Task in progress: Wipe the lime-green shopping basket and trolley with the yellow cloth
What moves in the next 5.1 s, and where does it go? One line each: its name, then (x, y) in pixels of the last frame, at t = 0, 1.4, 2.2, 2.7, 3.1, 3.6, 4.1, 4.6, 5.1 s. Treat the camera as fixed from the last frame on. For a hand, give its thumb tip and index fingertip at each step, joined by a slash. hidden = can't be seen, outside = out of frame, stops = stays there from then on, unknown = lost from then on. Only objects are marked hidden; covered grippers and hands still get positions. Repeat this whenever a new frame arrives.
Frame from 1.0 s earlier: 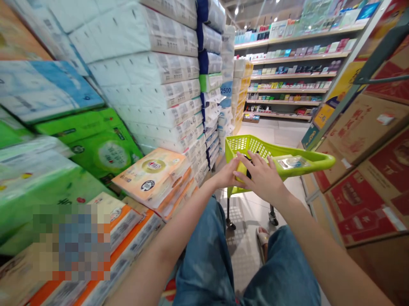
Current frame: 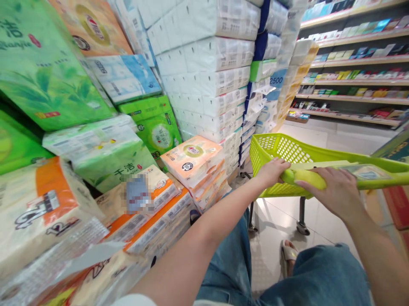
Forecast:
yellow cloth with black trim: (308, 178) (314, 176) (298, 175) (321, 176) (297, 179) (286, 177) (290, 179) (317, 178) (285, 180)
left hand: (283, 179)/(290, 170) (273, 178)/(286, 170) (276, 179)/(286, 170) (278, 182)/(284, 170) (274, 181)/(281, 170) (272, 180)/(280, 169) (274, 180)/(282, 170) (274, 181)/(284, 169) (266, 187)/(275, 167)
right hand: (299, 179)/(308, 173) (318, 192)/(309, 171) (297, 190)/(295, 169) (317, 191)/(315, 170) (297, 193)/(293, 174) (285, 193)/(282, 173) (286, 194)/(286, 174) (314, 193)/(313, 174) (281, 193)/(281, 175)

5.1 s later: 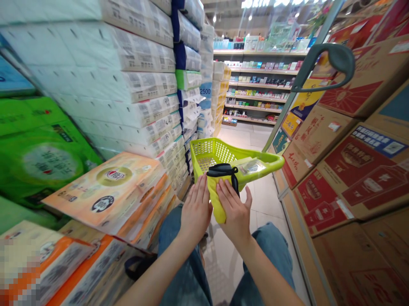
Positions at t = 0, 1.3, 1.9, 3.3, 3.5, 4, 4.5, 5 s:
yellow cloth with black trim: (220, 189) (239, 177) (222, 180) (217, 186) (237, 178) (217, 186) (228, 181) (243, 175)
right hand: (220, 203)/(216, 185) (239, 191)/(236, 173) (221, 195)/(218, 175) (215, 201)/(212, 183) (240, 191)/(236, 174) (216, 202)/(212, 182) (226, 195)/(224, 176) (243, 189)/(241, 171)

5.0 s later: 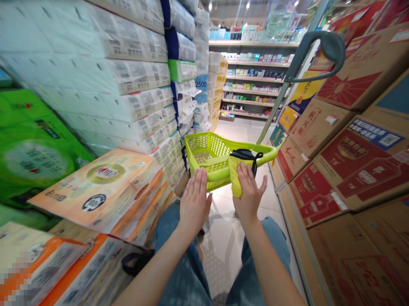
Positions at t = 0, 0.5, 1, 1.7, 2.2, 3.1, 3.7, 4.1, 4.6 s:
yellow cloth with black trim: (240, 170) (242, 170) (228, 175) (233, 173) (220, 181) (229, 177) (234, 175) (239, 173) (235, 175)
right hand: (239, 184)/(237, 166) (241, 183)/(239, 166) (229, 189)/(225, 172) (233, 186)/(230, 168) (220, 196)/(217, 178) (227, 192)/(225, 173) (233, 189)/(230, 171) (239, 187)/(235, 170) (236, 190)/(231, 173)

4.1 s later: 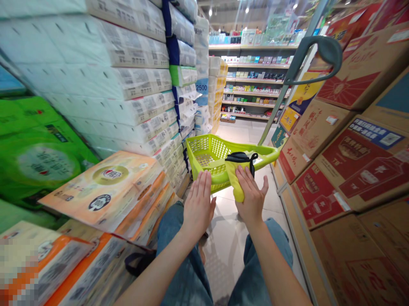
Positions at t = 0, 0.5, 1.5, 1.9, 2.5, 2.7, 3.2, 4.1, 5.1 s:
yellow cloth with black trim: (238, 173) (234, 175) (222, 181) (223, 180) (219, 182) (228, 178) (230, 173) (213, 184) (214, 184)
left hand: (212, 195)/(210, 174) (212, 196)/(209, 173) (211, 198)/(210, 174) (209, 199)/(210, 174) (210, 201)/(210, 176) (211, 199)/(210, 174) (206, 196)/(204, 173) (203, 200)/(203, 175) (204, 200)/(205, 175)
right hand: (238, 187)/(234, 170) (235, 190)/(230, 173) (225, 197)/(218, 179) (224, 196)/(218, 176) (221, 197)/(215, 178) (232, 190)/(225, 172) (232, 188)/(227, 170) (213, 198)/(209, 179) (215, 198)/(211, 179)

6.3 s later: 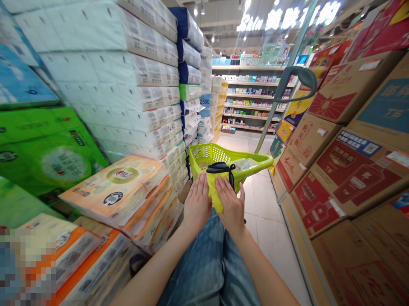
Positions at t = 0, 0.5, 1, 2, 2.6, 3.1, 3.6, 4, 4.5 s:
yellow cloth with black trim: (219, 184) (218, 184) (219, 185) (218, 184) (217, 185) (219, 184) (221, 180) (237, 175) (235, 177)
right hand: (218, 197)/(215, 180) (220, 197)/(215, 179) (220, 197)/(215, 179) (219, 196)/(215, 178) (219, 198)/(214, 181) (219, 197)/(216, 178) (222, 194)/(218, 176) (237, 190)/(235, 171) (234, 190)/(233, 173)

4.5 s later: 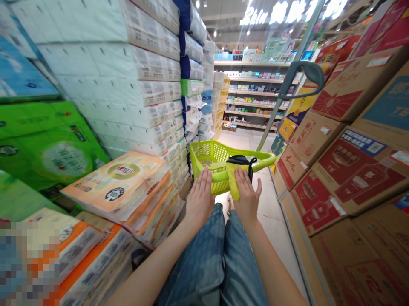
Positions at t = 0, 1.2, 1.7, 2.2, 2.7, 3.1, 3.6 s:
yellow cloth with black trim: (237, 174) (224, 178) (231, 176) (242, 174) (236, 173) (226, 173) (228, 172)
right hand: (236, 188)/(235, 170) (224, 193)/(221, 174) (230, 190)/(228, 172) (238, 187)/(239, 169) (237, 186)/(232, 169) (234, 186)/(222, 171) (237, 184)/(224, 171)

